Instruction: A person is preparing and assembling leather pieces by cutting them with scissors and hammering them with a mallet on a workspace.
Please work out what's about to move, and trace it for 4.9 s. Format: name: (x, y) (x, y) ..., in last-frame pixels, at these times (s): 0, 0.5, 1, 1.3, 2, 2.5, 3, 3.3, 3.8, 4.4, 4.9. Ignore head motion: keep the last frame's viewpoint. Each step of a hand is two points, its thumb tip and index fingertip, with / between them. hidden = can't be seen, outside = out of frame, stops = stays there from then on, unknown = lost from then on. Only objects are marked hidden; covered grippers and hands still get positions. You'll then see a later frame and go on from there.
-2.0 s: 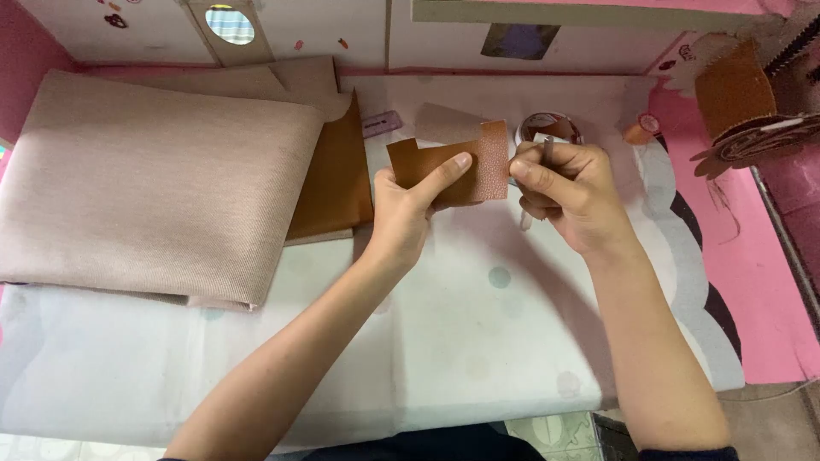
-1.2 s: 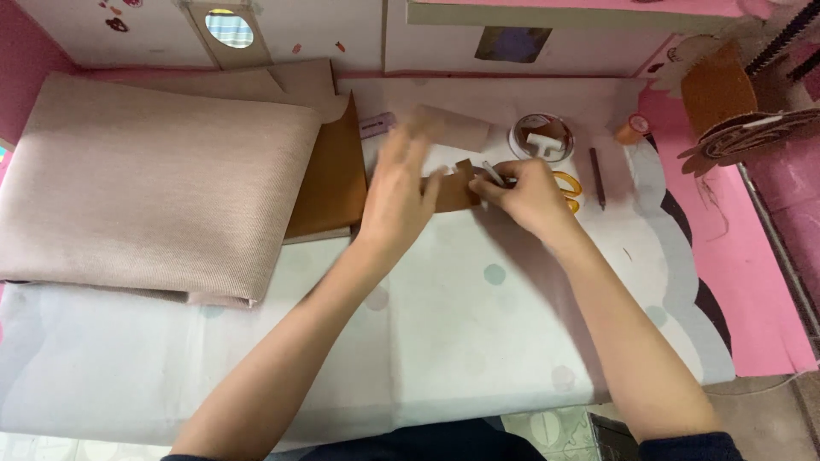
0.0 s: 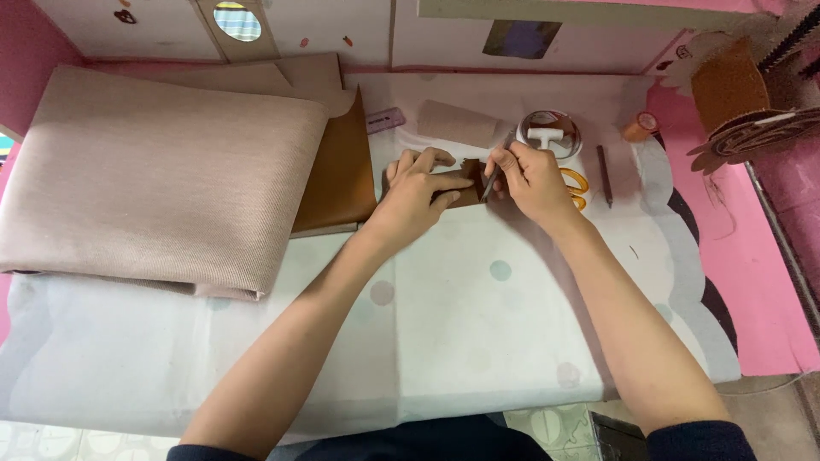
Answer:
notched brown leather piece: (452, 187) (453, 186) (447, 181) (442, 181) (440, 181) (441, 185) (425, 180) (418, 178) stops
metal hole punch: (495, 175) (494, 170) (497, 162) (485, 174) (497, 182) (493, 181) (473, 177) (462, 181) stops
small white mallet: (545, 145) (545, 145) (545, 145) (545, 145) (609, 179) (602, 174) (555, 163) (513, 168) (576, 152) (704, 133) (491, 187)
left hand: (455, 196)/(465, 188) (456, 196)/(465, 186) (486, 196)/(487, 155) (494, 197)/(486, 178) (490, 199)/(491, 187) (492, 197)/(482, 201) (471, 194)/(454, 202) (459, 197)/(457, 190) (459, 198)/(457, 198) (461, 199)/(460, 193) (461, 195)/(457, 182)
right hand: (491, 148)/(489, 175) (485, 156)/(493, 182) (481, 161)/(488, 175) (550, 186)/(560, 194) (608, 231)/(593, 227) (611, 214)/(584, 241) (566, 191)/(541, 210) (547, 194)/(521, 215) (587, 221)/(576, 214) (644, 201)/(622, 203) (524, 236)/(529, 231)

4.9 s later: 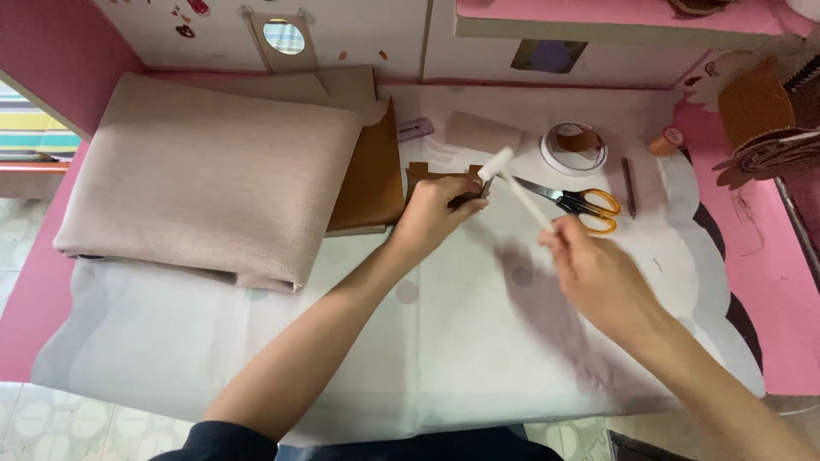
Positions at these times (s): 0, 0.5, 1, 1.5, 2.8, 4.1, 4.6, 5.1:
small white mallet: (519, 193) (719, 159) (537, 192) (769, 217) (537, 192) (590, 178) (619, 179) (654, 181)
right hand: (547, 243)/(552, 239) (656, 206)/(631, 218) (552, 241)/(562, 235) (716, 224)/(687, 233) (555, 238)/(564, 247) (581, 250)/(578, 258) (545, 258)/(553, 272) (612, 237)/(581, 265)

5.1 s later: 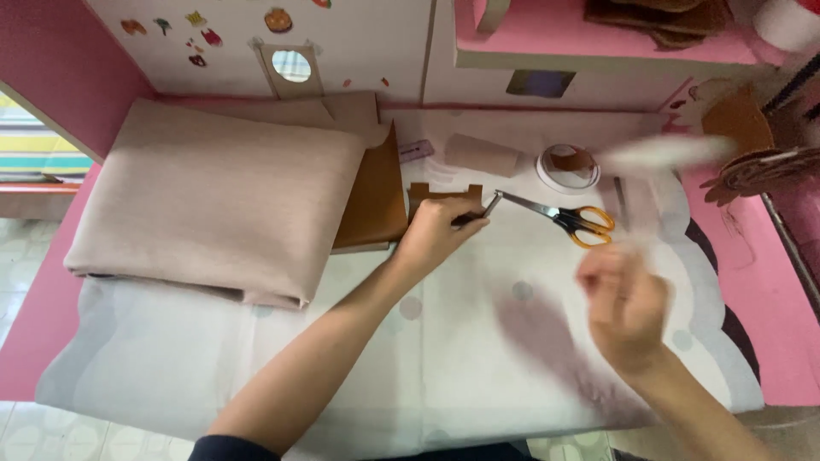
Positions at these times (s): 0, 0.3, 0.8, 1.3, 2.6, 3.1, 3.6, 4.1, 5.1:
metal hole punch: (491, 206) (492, 208) (488, 202) (483, 200) (509, 190) (499, 193) (495, 193) (495, 191) (494, 206)
small white mallet: (644, 199) (618, 191) (571, 182) hidden (534, 177) (534, 177) (534, 177) (534, 177) (550, 205)
left hand: (486, 220)/(486, 211) (487, 221)/(487, 213) (485, 221)/(483, 214) (479, 216)/(482, 207) (471, 213)/(479, 210) (472, 213)/(479, 210) (470, 216)/(480, 211) (487, 227)/(491, 188) (488, 226)/(491, 211)
right hand: (608, 251)/(579, 279) (594, 260)/(571, 282) (575, 222)/(579, 245) (483, 186)/(484, 193) (513, 173)/(497, 200) (495, 177)/(488, 203) (484, 185)/(487, 209) (488, 193)/(497, 214) (579, 244)/(576, 240)

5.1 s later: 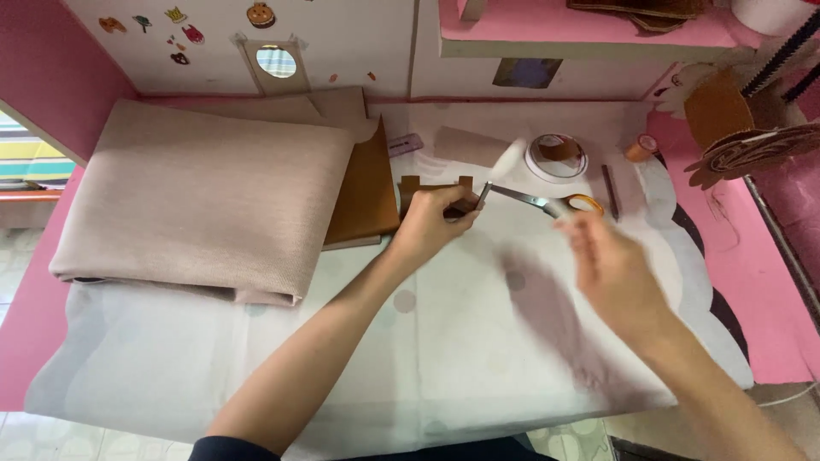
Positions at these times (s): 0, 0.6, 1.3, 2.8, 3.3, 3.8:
small white mallet: (536, 192) (527, 196) (518, 213) (647, 180) (516, 219) (650, 184)
right hand: (567, 232)/(564, 228) (550, 250)/(548, 251) (529, 259)/(546, 271) (607, 227)/(583, 255) (519, 267)/(519, 298) (604, 233)/(566, 265)

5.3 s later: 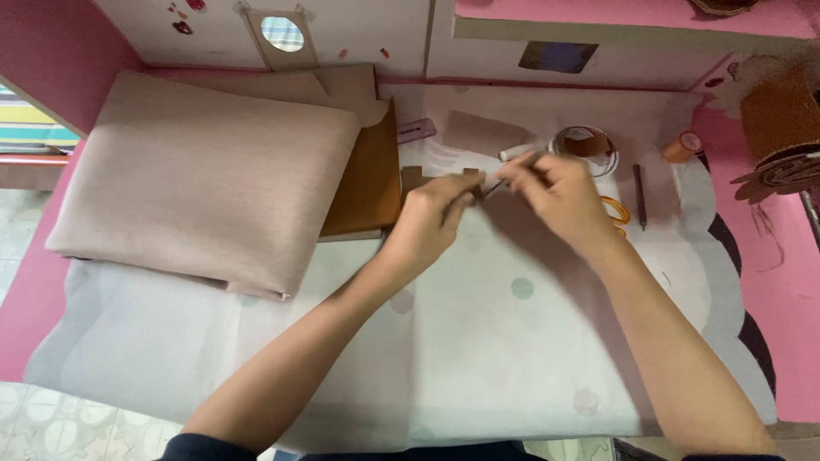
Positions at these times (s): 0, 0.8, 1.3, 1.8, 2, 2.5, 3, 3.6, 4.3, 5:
notched brown leather piece: (438, 187) (449, 200) (470, 171) (466, 171) (465, 172) (464, 167) (464, 165) (460, 169) (571, 122) (579, 115)
metal hole punch: (509, 175) (506, 195) (606, 144) (552, 173) (545, 172) (541, 175) (545, 175) (539, 174) (629, 127) (641, 131)
left hand: (470, 196)/(483, 178) (459, 199)/(474, 248) (466, 193)/(478, 212) (476, 182)/(491, 205) (476, 182)/(491, 204) (477, 180)/(491, 209) (485, 177)/(487, 216) (477, 192)/(472, 232) (444, 160)/(449, 149) (461, 127)/(445, 99)
right hand: (506, 167)/(508, 178) (508, 175)/(497, 196) (603, 130)/(574, 156) (522, 182)/(525, 191) (526, 179)/(522, 191) (529, 179)/(521, 191) (534, 182)/(523, 195) (536, 178)/(521, 189) (612, 122)/(608, 132) (620, 124)/(621, 130)

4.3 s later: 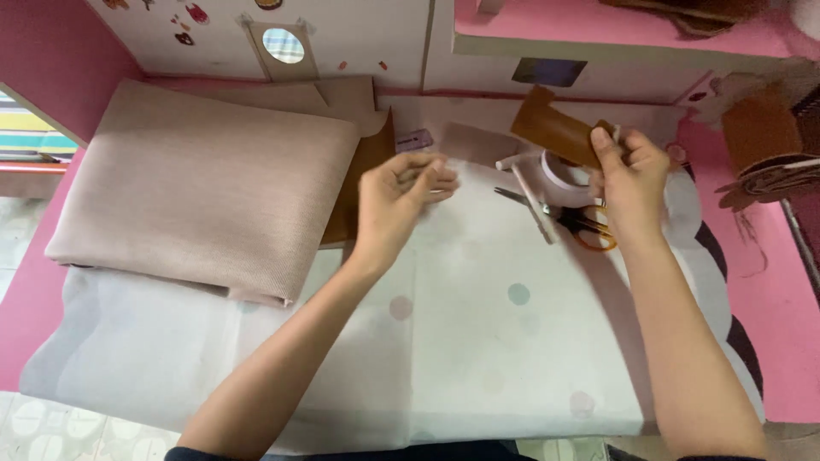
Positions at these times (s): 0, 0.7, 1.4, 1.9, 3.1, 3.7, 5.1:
notched brown leather piece: (561, 132) (569, 126) (526, 99) (470, 129) stops
metal hole punch: (616, 137) (629, 142) (589, 118) (514, 116) (480, 182) (548, 168) (463, 193)
rectangular brown leather piece with pale back: (478, 145) (480, 144) (484, 197) (365, 153) (435, 230) (454, 223) (451, 218)
left hand: (438, 167)/(443, 157) (454, 136)/(438, 109) (454, 209)/(465, 223) (351, 178)/(378, 170) (439, 209)/(406, 137) (456, 243)/(461, 225) (438, 241)/(439, 192)
right hand: (600, 132)/(597, 142) (608, 134)/(609, 140) (563, 105)/(575, 106) (498, 120)/(512, 112) (458, 203)/(485, 212) (541, 143)/(533, 171) (445, 193)/(446, 211)

